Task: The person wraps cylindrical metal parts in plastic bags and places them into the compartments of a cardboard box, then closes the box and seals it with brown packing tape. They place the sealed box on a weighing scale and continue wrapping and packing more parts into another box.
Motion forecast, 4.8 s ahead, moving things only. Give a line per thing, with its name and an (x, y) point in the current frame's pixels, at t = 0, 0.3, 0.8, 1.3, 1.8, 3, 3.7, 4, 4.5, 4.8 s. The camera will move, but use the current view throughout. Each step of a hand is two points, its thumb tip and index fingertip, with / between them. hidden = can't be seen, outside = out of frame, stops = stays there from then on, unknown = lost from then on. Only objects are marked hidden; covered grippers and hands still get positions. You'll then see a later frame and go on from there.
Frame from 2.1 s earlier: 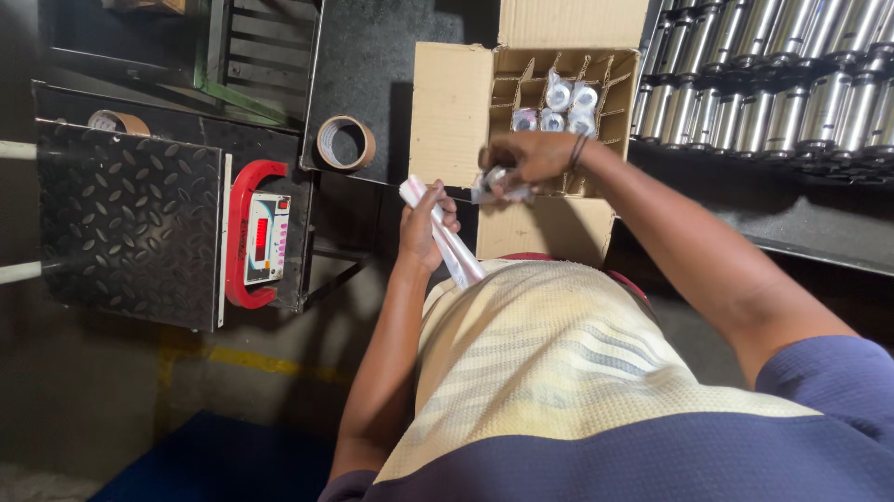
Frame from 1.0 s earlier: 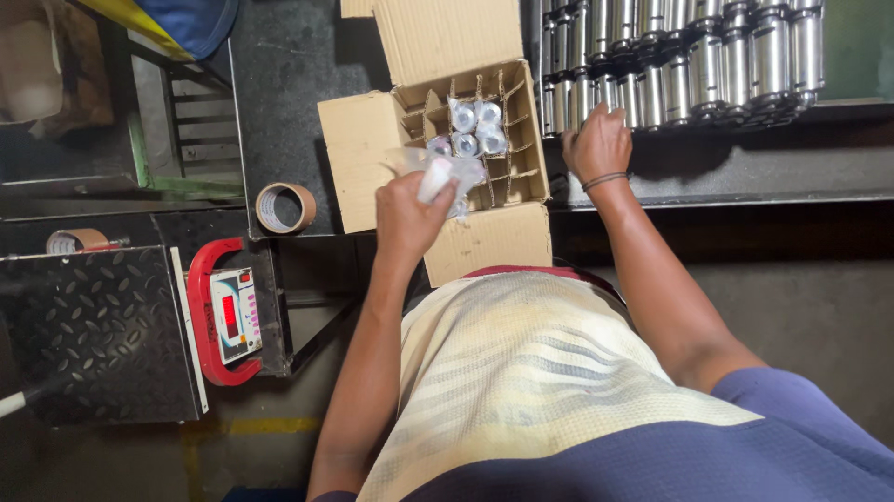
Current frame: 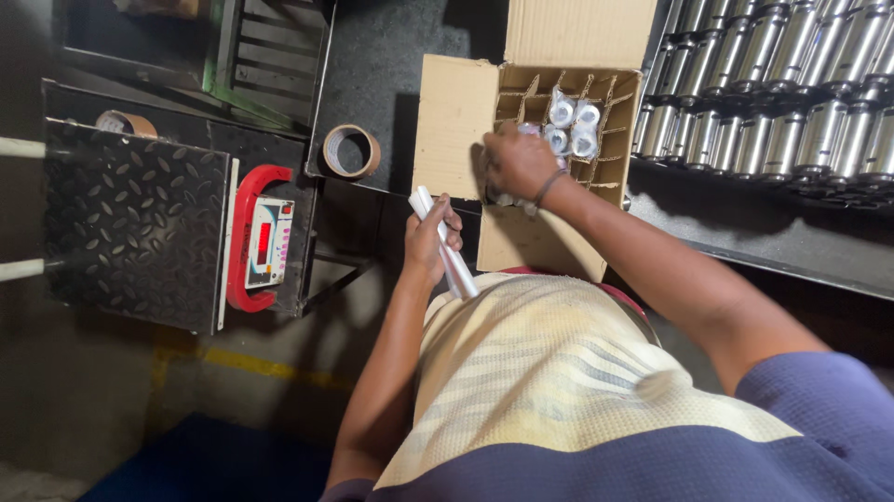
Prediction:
bundle of plastic bags: (443, 243) (450, 243) (516, 206) (534, 155) (556, 174) (504, 188) (544, 147) (580, 184) (453, 225) (468, 215)
steel cylinder: hidden hidden hidden (806, 66) (588, 176) hidden hidden hidden hidden hidden
clear plastic bag: hidden hidden (574, 170) (554, 148) (556, 129) hidden hidden hidden hidden hidden
steel cylinder: hidden hidden hidden hidden hidden hidden (695, 78) (575, 168) (505, 114) (502, 116)
clear plastic bag: hidden hidden hidden hidden hidden (555, 155) (568, 139) (533, 152) (505, 114) (502, 116)
left hand: (447, 198)/(450, 215) (453, 210)/(462, 203) (542, 164)/(542, 165) (554, 157)/(540, 157) (570, 180)/(577, 170) (525, 151)/(525, 150) (566, 150)/(548, 150) (566, 187)/(575, 174) (460, 178)/(462, 192) (484, 186)/(489, 187)
right hand: (501, 166)/(505, 145) (506, 165)/(502, 145) (591, 163)/(590, 170) (750, 96)/(816, 77) (608, 191)/(606, 183) (591, 130)/(589, 154) (712, 93)/(707, 119) (581, 191)/(585, 163) (487, 125)/(488, 103) (485, 118)/(494, 107)

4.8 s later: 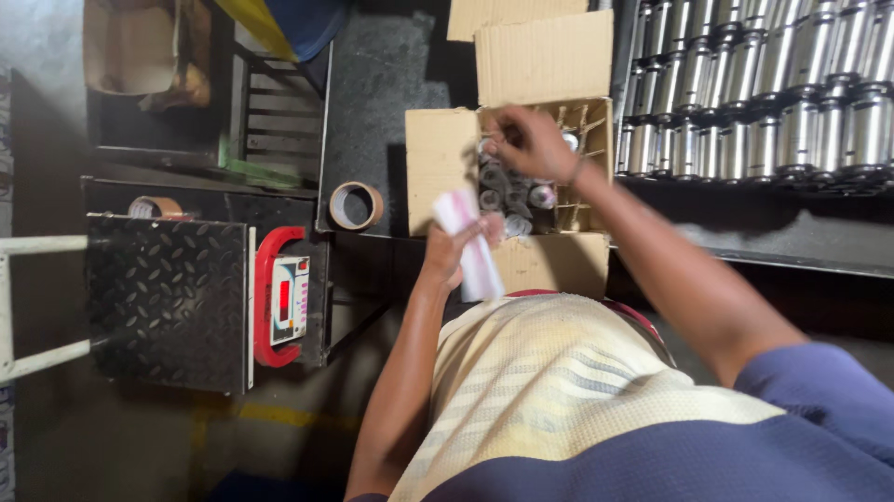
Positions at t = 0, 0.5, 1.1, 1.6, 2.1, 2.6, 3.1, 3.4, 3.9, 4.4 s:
bundle of plastic bags: (469, 245) (552, 207) (516, 177) (550, 202) (497, 222) (451, 257) (505, 224) (542, 184) (517, 175) (520, 176)
steel cylinder: hidden hidden (691, 151) (571, 204) (533, 215) (489, 121) stops
clear plastic bag: hidden hidden (541, 188) (544, 173) (532, 219) (488, 121) stops
steel cylinder: hidden hidden hidden hidden hidden hidden hidden hidden (725, 76) (598, 182)
clear plastic bag: hidden hidden hidden hidden hidden hidden hidden (558, 208) (555, 177) (557, 168)
left hand: (481, 217)/(486, 217) (552, 174)/(561, 163) (534, 188)/(519, 194) (563, 206)/(562, 189) (519, 196)/(524, 199) (460, 213)/(463, 219) (498, 197)/(502, 182) (556, 196)/(542, 208) (535, 178)/(518, 188) (537, 182)/(533, 171)
right hand: (472, 157)/(480, 145) (574, 190)/(586, 177) (627, 191)/(655, 168) (588, 222)/(588, 201) (549, 204)/(518, 199) (459, 115)/(483, 102) (525, 197)/(531, 181) (568, 222)/(578, 192) (690, 89)/(710, 100) (638, 169)/(613, 196)

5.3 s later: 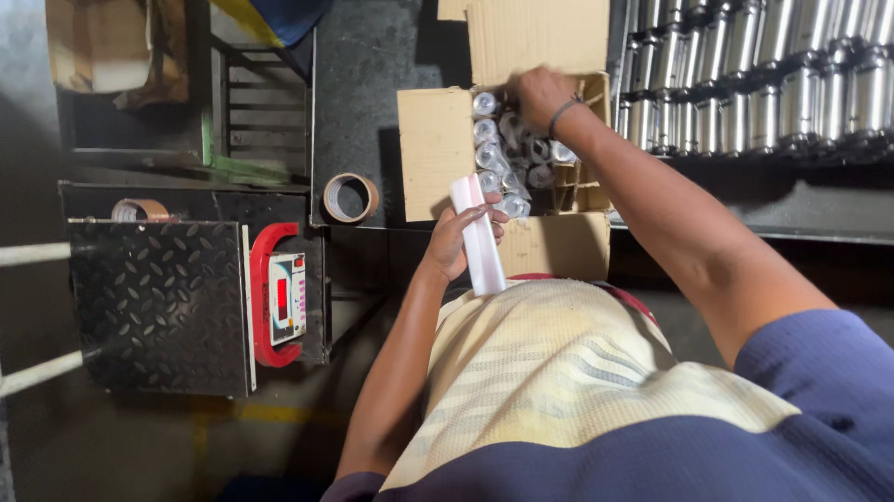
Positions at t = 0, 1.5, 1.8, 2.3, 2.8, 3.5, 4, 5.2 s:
bundle of plastic bags: (478, 234) (553, 158) (586, 191) (472, 231) (502, 196) (543, 154) (606, 197) (566, 211)
steel cylinder: (514, 103) (513, 126) stops
steel cylinder: hidden (779, 105) (583, 173) (508, 96) stops
clear plastic bag: hidden (583, 163) (540, 148) (509, 96) stops
steel cylinder: hidden hidden hidden hidden hidden (801, 111) (617, 180) hidden
clear plastic bag: hidden hidden hidden hidden hidden (582, 170) (563, 156) hidden
left hand: (479, 205)/(492, 197) (576, 158)/(556, 169) (593, 186)/(594, 177) (471, 186)/(474, 201) (501, 173)/(509, 162) (561, 161)/(546, 161) (583, 195)/(607, 176) (595, 202)/(585, 207)
right hand: (524, 101)/(515, 89) (757, 136)/(766, 150) (603, 200)/(605, 171) (492, 105)/(494, 90) (524, 163)/(531, 142) (721, 147)/(762, 134) (618, 197)/(615, 165) (632, 205)/(627, 175)

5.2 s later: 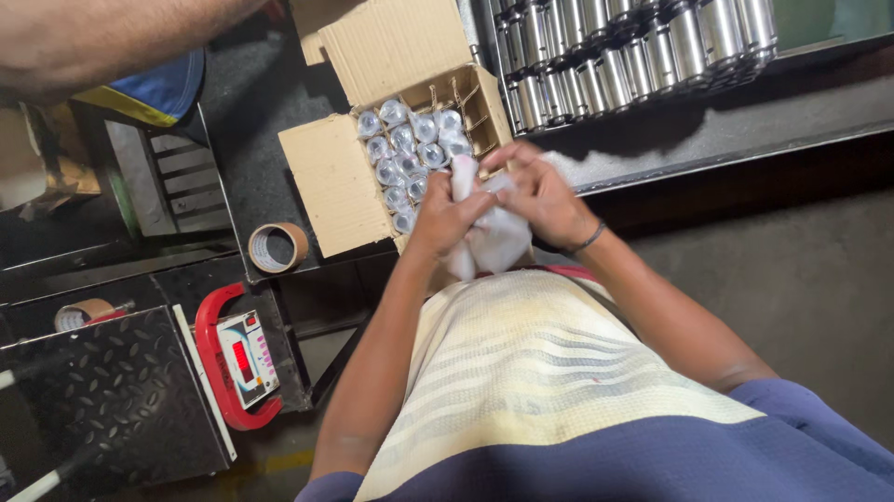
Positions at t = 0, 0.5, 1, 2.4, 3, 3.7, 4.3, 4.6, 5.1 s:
bundle of plastic bags: (462, 209) (440, 169) (407, 228) (432, 171) (421, 212) (445, 213) (449, 191) (456, 174) (457, 169)
steel cylinder: hidden (548, 145) (479, 155) (416, 98) stops
clear plastic bag: (499, 230) (476, 165) (446, 152) (419, 99) stops
steel cylinder: hidden hidden hidden (584, 87) (506, 192) hidden hidden hidden hidden
clear plastic bag: hidden hidden hidden (462, 161) (475, 181) hidden hidden hidden hidden
clear plastic bag: hidden hidden hidden hidden hidden hidden (505, 188) (500, 161) (483, 134)
left hand: (485, 194)/(480, 201) (459, 169)/(448, 175) (397, 183)/(407, 190) (448, 171)/(442, 174) (420, 168)/(426, 174) (447, 187)/(450, 167) (477, 167)/(471, 170) (470, 173)/(463, 174) (467, 177)/(467, 155)
right hand: (507, 193)/(500, 163) (587, 133)/(572, 142) (463, 172)/(460, 137) (573, 109)/(594, 118) (495, 208)/(493, 175) (463, 201)/(466, 185) (517, 178)/(527, 168) (552, 161)/(571, 105) (541, 174)/(538, 166)

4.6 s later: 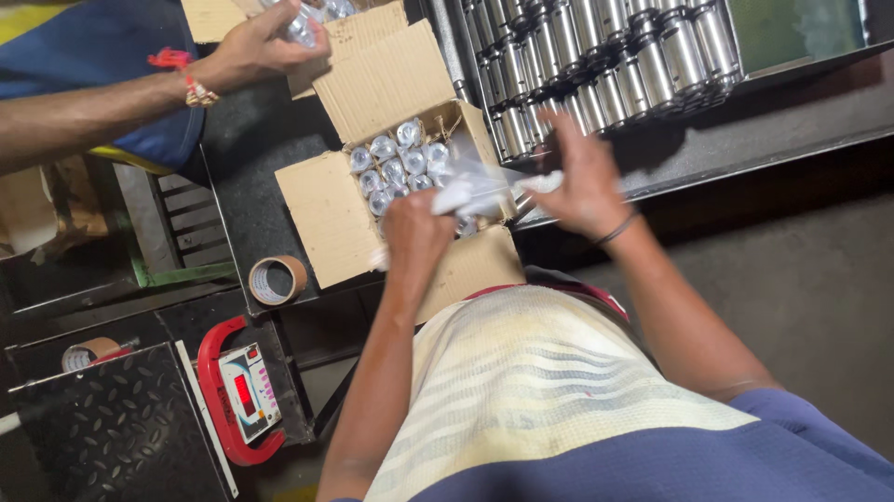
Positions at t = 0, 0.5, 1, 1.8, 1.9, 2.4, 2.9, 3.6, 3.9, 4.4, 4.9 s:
bundle of plastic bags: (444, 202) (445, 197) (442, 222) (412, 251) (404, 268) (402, 273) (416, 247) (437, 183) (428, 181) (421, 225) (413, 269)
steel cylinder: hidden (503, 190) (474, 223) (462, 242) (456, 212) (424, 127) (422, 125) stops
clear plastic bag: (486, 188) (468, 164) (403, 181) (454, 244) (442, 218) (423, 128) stops
steel cylinder: hidden hidden hidden hidden hidden hidden hidden hidden (640, 67) (473, 227) (457, 184)
clear plastic bag: hidden hidden hidden hidden hidden hidden hidden (474, 177) (467, 171) (465, 225) (457, 184)
left hand: (458, 201)/(451, 203) (454, 205)/(454, 184) (442, 236)/(444, 220) (403, 211)/(410, 218) (401, 225)/(409, 232) (393, 234)/(401, 242) (424, 218)/(429, 211) (452, 197)/(447, 192) (443, 188)/(435, 199) (419, 188)/(426, 190) (407, 234)/(415, 228)
right hand: (536, 186)/(552, 132) (526, 199)/(523, 192) (473, 231)/(467, 209) (458, 227)/(450, 229) (454, 211)/(447, 191) (415, 133)/(418, 111) (403, 142)/(409, 114) (515, 180)/(510, 144) (631, 101)/(652, 103) (476, 208)/(459, 216) (457, 189)/(464, 152)

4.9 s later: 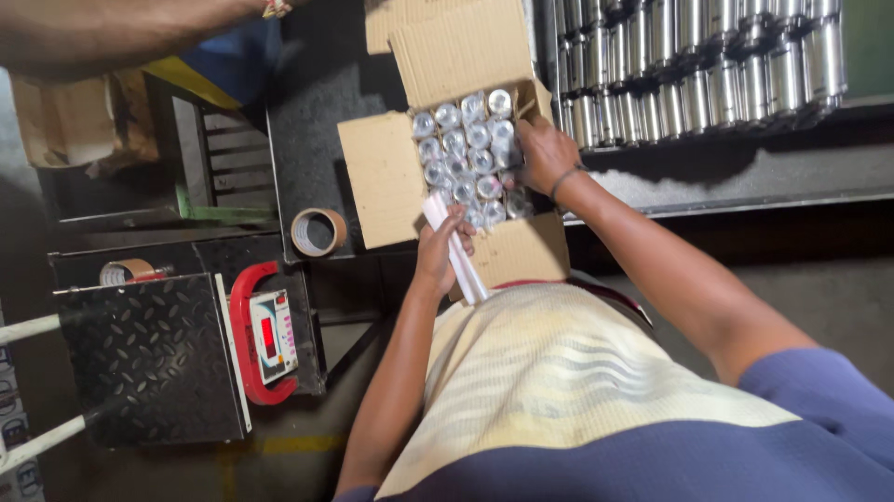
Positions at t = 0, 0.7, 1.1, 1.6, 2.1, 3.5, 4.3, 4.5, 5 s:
bundle of plastic bags: (455, 248) (520, 199) (520, 199) (510, 165) (476, 224) (518, 171) (476, 235) (465, 245) (468, 245)
steel cylinder: hidden hidden hidden (610, 165) (542, 200) hidden hidden hidden hidden
clear plastic bag: hidden hidden (560, 216) (545, 162) (534, 200) hidden hidden hidden hidden
steel cylinder: hidden hidden hidden hidden hidden (672, 105) (532, 187) (522, 187) (543, 203)
clear plastic bag: hidden hidden hidden hidden hidden (543, 153) (529, 190) (522, 187) (543, 203)
left hand: (457, 213)/(464, 208) (510, 172)/(515, 155) (554, 185)/(533, 179) (529, 171)/(523, 166) (485, 177)/(493, 188) (533, 177)/(524, 174) (473, 195)/(484, 207) (466, 207)/(472, 212) (468, 214)/(473, 211)
right hand: (513, 175)/(528, 139) (551, 171)/(556, 169) (581, 199)/(580, 151) (642, 164)/(628, 180) (545, 212)/(543, 195) (668, 126)/(670, 140) (531, 215)/(529, 198) (523, 185)/(535, 167) (547, 175)/(543, 155)

